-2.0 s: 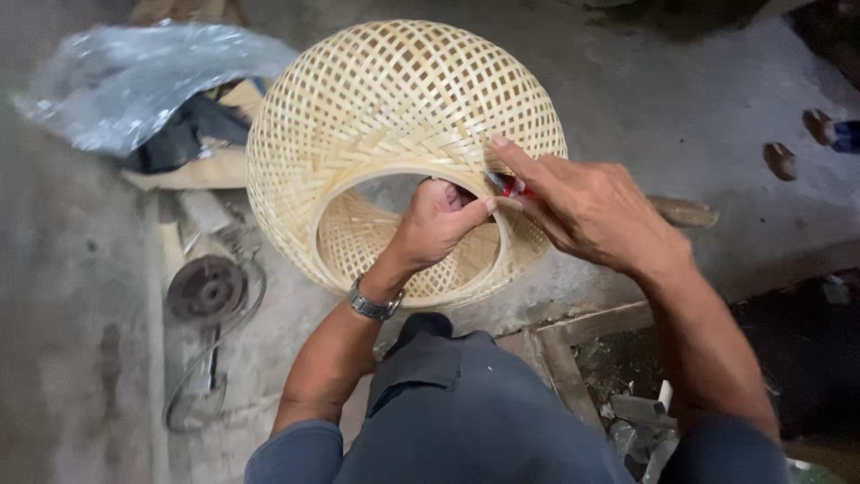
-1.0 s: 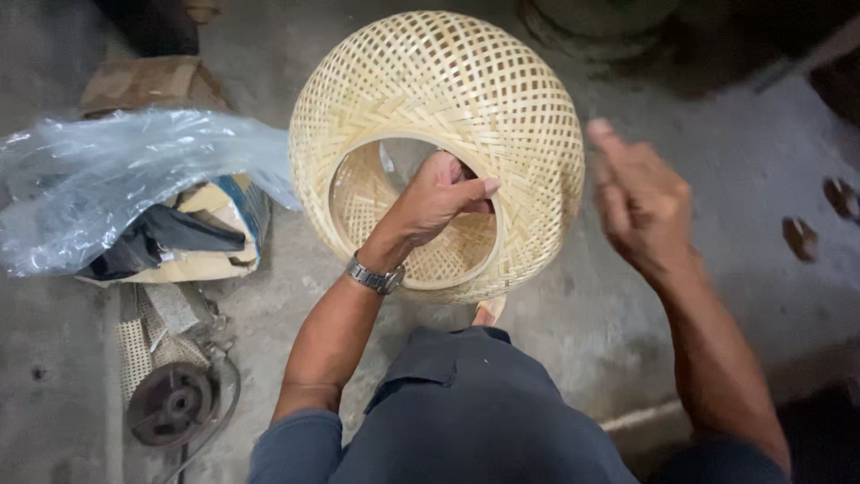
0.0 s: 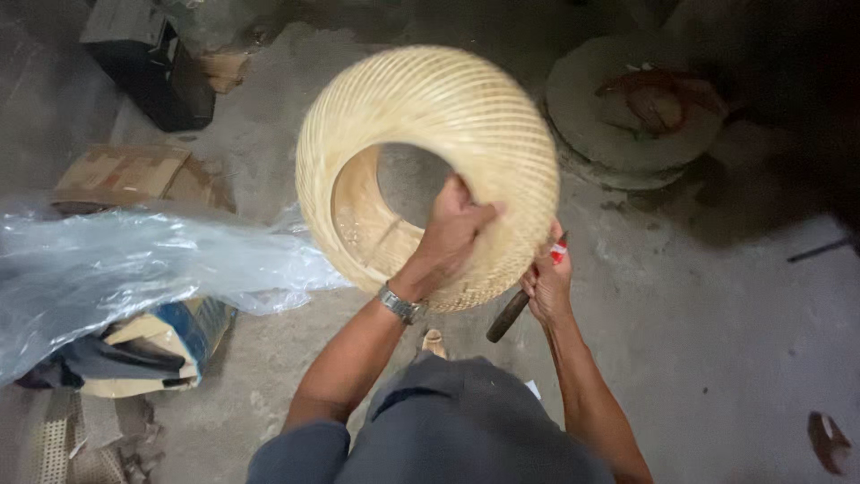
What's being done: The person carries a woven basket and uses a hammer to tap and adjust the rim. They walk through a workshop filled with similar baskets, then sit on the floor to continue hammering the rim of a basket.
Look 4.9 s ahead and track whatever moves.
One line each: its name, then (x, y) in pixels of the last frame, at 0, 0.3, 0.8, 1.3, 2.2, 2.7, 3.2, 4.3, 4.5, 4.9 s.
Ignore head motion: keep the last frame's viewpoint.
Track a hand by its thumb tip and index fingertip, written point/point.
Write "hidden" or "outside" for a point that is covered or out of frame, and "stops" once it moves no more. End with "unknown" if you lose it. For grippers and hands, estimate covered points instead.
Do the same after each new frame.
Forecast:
round woven bamboo basket: (430, 175) (405, 229) (362, 215) (346, 268) (317, 359) (307, 393) (300, 255) (307, 148) (316, 137) (282, 145)
dark-handled knife with red glue tube: (529, 288) (508, 301) (505, 319) (523, 330) (564, 355) (513, 304) (537, 293) (438, 134) (446, 133) (425, 112)
left hand: (497, 204)/(488, 168) (447, 204)/(415, 178) (354, 193)/(351, 185) (339, 235)/(329, 227) (293, 338)/(292, 334) (275, 373)/(271, 372) (311, 253)/(308, 244) (390, 195)/(387, 172) (403, 194)/(398, 165) (378, 224)/(368, 197)
right hand: (543, 242)/(542, 221) (509, 255)/(511, 238) (487, 276)/(488, 279) (507, 296)/(506, 306) (552, 329)/(555, 340) (487, 268)/(491, 274) (506, 252)/(511, 264) (403, 153)/(411, 86) (408, 155)/(420, 87) (395, 145)/(399, 61)

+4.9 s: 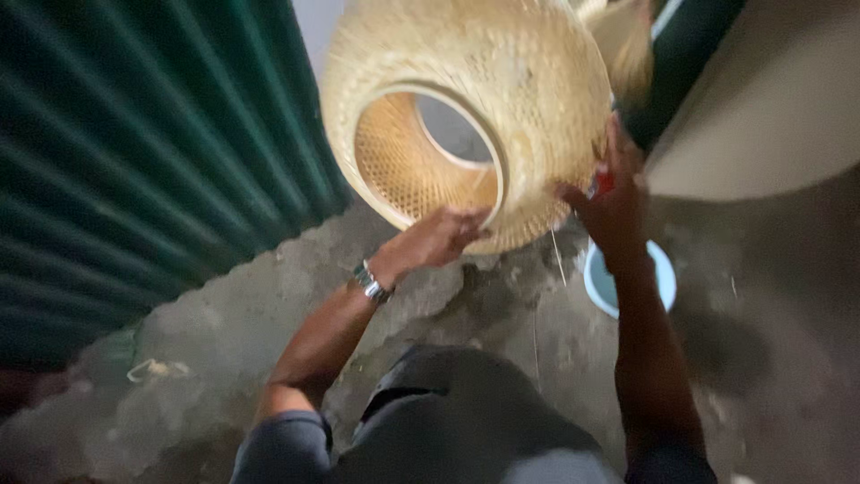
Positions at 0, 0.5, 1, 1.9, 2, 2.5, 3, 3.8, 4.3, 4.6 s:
round woven bamboo basket: (466, 118) (431, 170) (417, 244) (356, 316) (360, 314) (357, 255) (345, 254) (324, 205) (313, 220) (267, 255)
dark-handled knife with red glue tube: (603, 179) (514, 286) (517, 326) (472, 287) (473, 277) (489, 246) (477, 248) (457, 227) (435, 239) (396, 271)
left hand: (484, 235)/(496, 208) (454, 249)/(459, 250) (457, 260)/(457, 263) (375, 311)/(377, 311) (375, 305)/(375, 304) (389, 289)/(375, 275) (296, 270)/(295, 258) (290, 255)/(281, 234) (287, 272)/(273, 250) (257, 312)/(245, 291)
right hand: (553, 185)/(618, 120) (520, 241)/(528, 230) (523, 271)/(519, 273) (423, 260)/(424, 239) (422, 252)/(420, 231) (454, 242)/(457, 191) (441, 227)/(434, 224) (429, 227)/(426, 206) (407, 241)/(404, 217) (376, 274)/(368, 248)

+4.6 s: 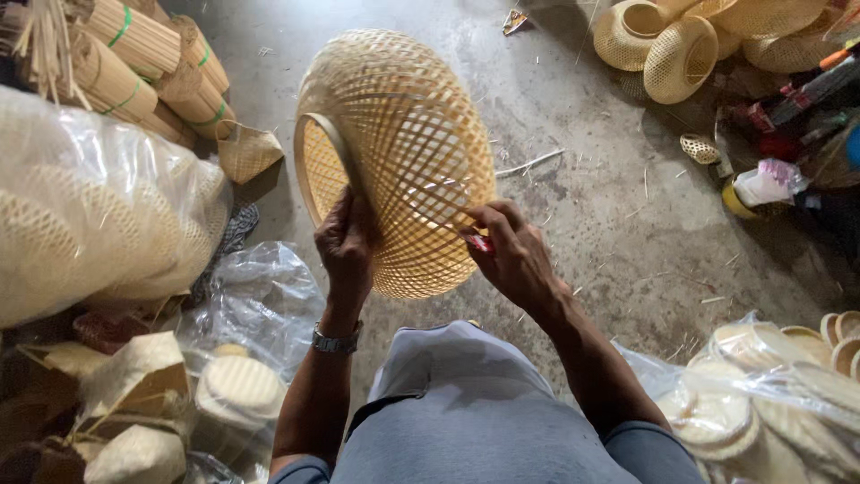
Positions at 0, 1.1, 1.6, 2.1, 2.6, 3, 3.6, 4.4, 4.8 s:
round woven bamboo basket: (395, 161) (391, 212) (345, 220) (395, 192) (392, 220) (369, 209) (398, 158) (347, 274) (385, 216)
dark-handled knife with red glue tube: (484, 245) (546, 329) (537, 280) (563, 276) (563, 306) (511, 236) (511, 243) (541, 309) (518, 317)
left hand: (360, 200)/(363, 178) (356, 203)/(365, 198) (312, 230)/(316, 221) (373, 196)/(374, 186) (379, 225)/(376, 212) (373, 222)/(364, 211) (345, 186)/(369, 168) (325, 249)/(335, 244) (356, 207)/(369, 204)
right hand: (466, 235)/(475, 209) (542, 283)/(529, 286) (526, 244)/(519, 244) (541, 248)/(537, 248) (546, 272)/(540, 274) (483, 217)/(483, 202) (480, 228)/(496, 183) (533, 267)/(524, 271) (507, 277)/(501, 282)

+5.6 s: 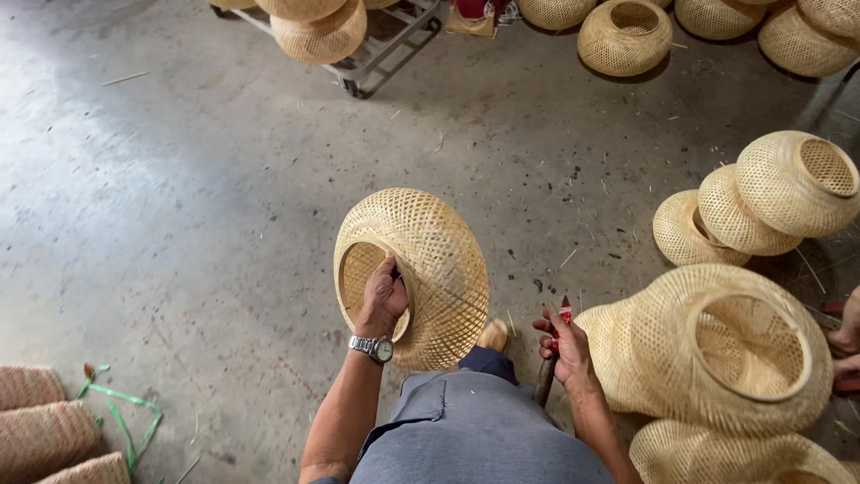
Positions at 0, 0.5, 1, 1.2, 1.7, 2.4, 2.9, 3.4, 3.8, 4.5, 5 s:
round woven bamboo basket: (411, 277) (425, 245) (501, 194) (530, 198) (551, 213) (544, 202) (565, 240) (837, 156) outside outside outside
dark-handled knife with red glue tube: (555, 347) (568, 319) (612, 313) (642, 297) (631, 313) (611, 317) (698, 404) (841, 379) outside outside outside
left hand: (387, 251)/(401, 245) (390, 227)/(405, 220) (447, 168)/(468, 165) (469, 171)/(491, 169) (491, 181)/(513, 182) (485, 178)/(510, 176) (511, 228)/(533, 225) (794, 217)/(778, 233) outside outside outside
right hand: (552, 310)/(542, 311) (558, 281)/(554, 287) (592, 274)/(594, 258) (603, 274)/(618, 253) (588, 288)/(610, 264) (573, 292)/(596, 273) (649, 358)/(676, 340) (830, 359)/(821, 351) outside outside outside

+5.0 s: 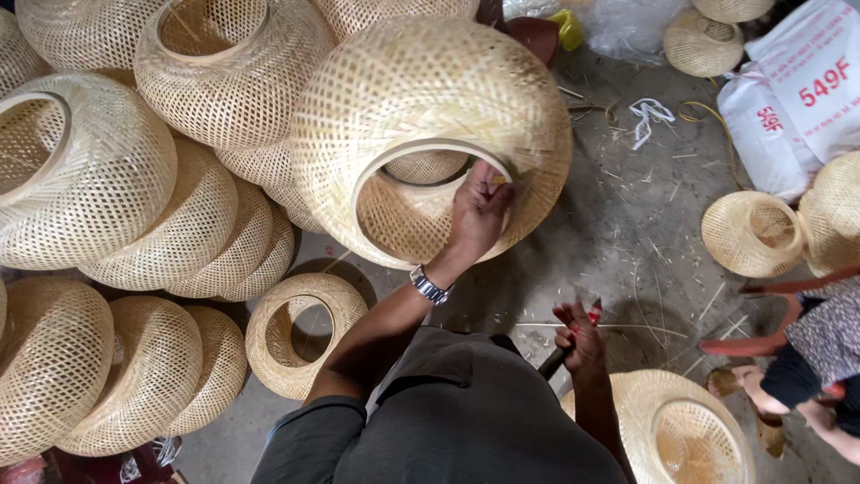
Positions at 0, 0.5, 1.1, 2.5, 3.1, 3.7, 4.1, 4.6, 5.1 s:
round woven bamboo basket: (430, 144) (504, 15) (622, 25) outside outside outside outside outside outside
dark-handled knife with red glue tube: (571, 340) (607, 217) (723, 28) outside outside outside outside outside outside
left hand: (513, 188)/(515, 155) (582, 57)/(580, 45) (651, 54)/(659, 58) outside outside outside outside outside outside
right hand: (580, 297)/(567, 303) (617, 187)/(604, 193) (706, 24)/(709, 8) outside outside outside outside outside outside

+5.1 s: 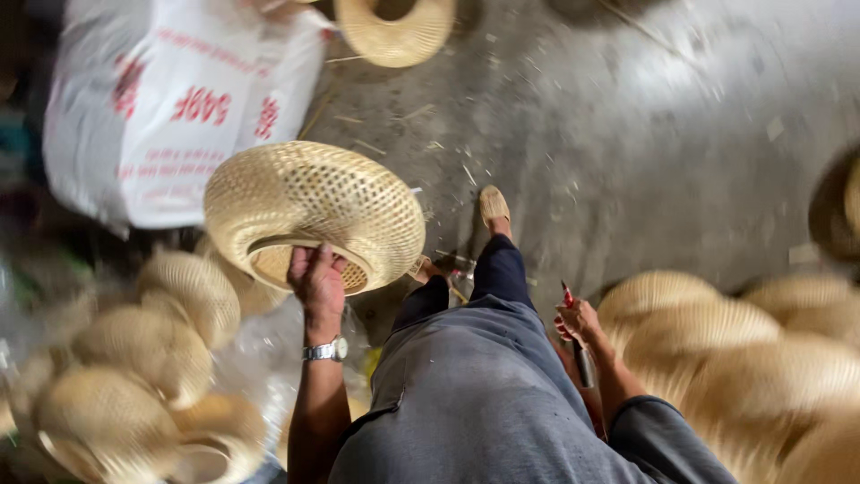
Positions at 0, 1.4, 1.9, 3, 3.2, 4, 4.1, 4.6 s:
round woven bamboo basket: (316, 218) (453, 228) (480, 233) (373, 229) (321, 237) (165, 270) (158, 261) (133, 183)
dark-handled knife with red glue tube: (576, 333) (636, 455) outside outside (585, 463) (560, 245) (559, 209) hidden
dark red plastic chair: (578, 383) (578, 383) (578, 383) (549, 423) (521, 397) (519, 237) (519, 218) (547, 147)
left hand: (327, 246)/(315, 229) (436, 234)/(437, 215) (468, 230)/(473, 216) (349, 238)/(346, 219) (301, 252)/(294, 237) (167, 276)/(154, 270) (158, 264)/(146, 260) (138, 208)/(122, 202)
right hand: (552, 299)/(555, 306) (631, 448)/(641, 452) outside outside (560, 455)/(566, 459) (527, 253)/(551, 266) (528, 220)/(559, 234) (563, 73)/(608, 89)

